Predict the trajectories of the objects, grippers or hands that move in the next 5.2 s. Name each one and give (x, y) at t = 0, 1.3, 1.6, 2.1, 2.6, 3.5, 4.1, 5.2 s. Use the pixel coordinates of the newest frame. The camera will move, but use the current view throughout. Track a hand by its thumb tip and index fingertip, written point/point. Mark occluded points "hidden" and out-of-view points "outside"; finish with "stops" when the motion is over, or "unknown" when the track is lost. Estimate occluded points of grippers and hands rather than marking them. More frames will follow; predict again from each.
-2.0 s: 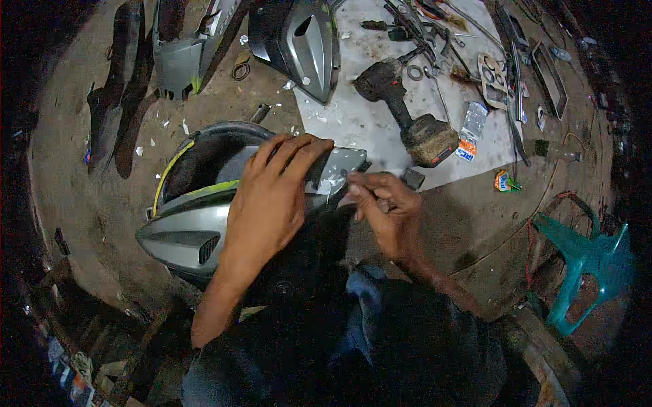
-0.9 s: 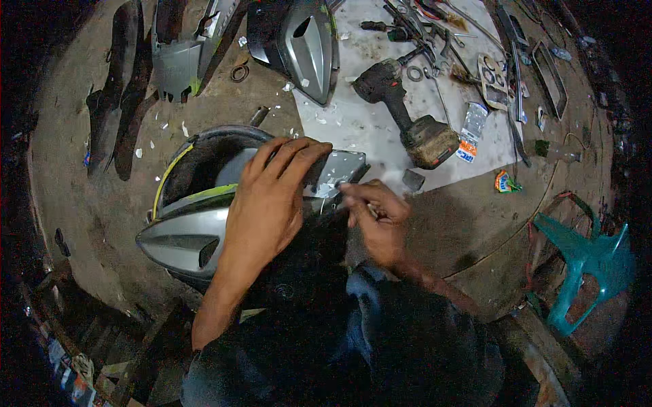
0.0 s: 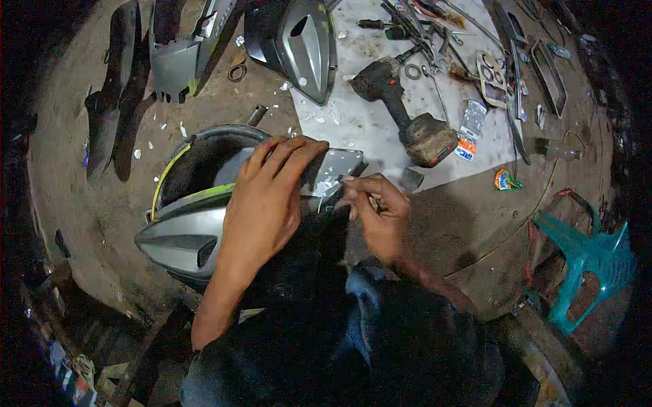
thin metal scraper blade: (365, 197) (388, 180) (390, 176) (379, 189) (364, 197) (367, 194) (366, 197) (362, 186)
left hand: (289, 187)/(317, 145) (337, 192)/(318, 142) (338, 193)/(322, 142) (310, 174)/(320, 144) unknown
right hand: (343, 198)/(338, 186) (372, 179)/(373, 159) (371, 179)/(372, 158) (372, 183)/(371, 173) (352, 194)/(352, 179) (351, 188)/(353, 179) (348, 194)/(347, 184) (347, 192)/(346, 180)

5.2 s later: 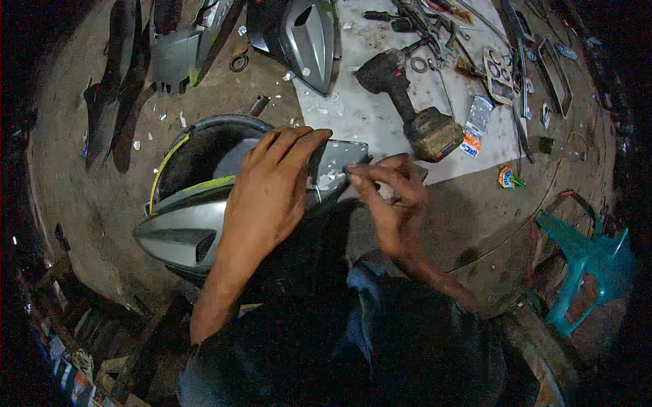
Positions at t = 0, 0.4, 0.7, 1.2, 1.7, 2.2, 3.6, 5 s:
thin metal scraper blade: (366, 180) (361, 198) (363, 191) (361, 197) (356, 207) (359, 199) (370, 195) hidden
left hand: (298, 171)/(321, 132) (298, 173)/(321, 133) (299, 171)/(322, 133) (299, 171)/(321, 133) (299, 173)/(322, 134) (294, 171)/(321, 132) (297, 174)/(320, 132) (337, 169)/(324, 137)
right hand: (351, 186)/(350, 174) (347, 191)/(341, 180) (348, 193)/(343, 180) (340, 200)/(337, 186) (336, 207)/(333, 197) (343, 195)/(338, 180) (351, 186)/(350, 175) (354, 155)/(359, 142)

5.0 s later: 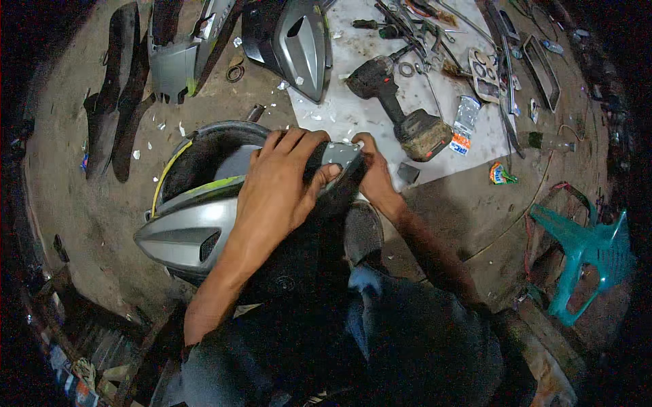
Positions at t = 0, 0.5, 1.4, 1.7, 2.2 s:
thin metal scraper blade: hidden (386, 145) (383, 153) (372, 144) (366, 136)
left hand: (333, 169)/(319, 139) (344, 169)/(321, 136) (309, 155)/(311, 142) (307, 157)/(307, 147) (305, 173)/(309, 147)
right hand: (348, 158)/(352, 145) (384, 151)/(382, 145) (355, 153)/(357, 157) (348, 140)/(355, 156) (347, 145)/(359, 158)

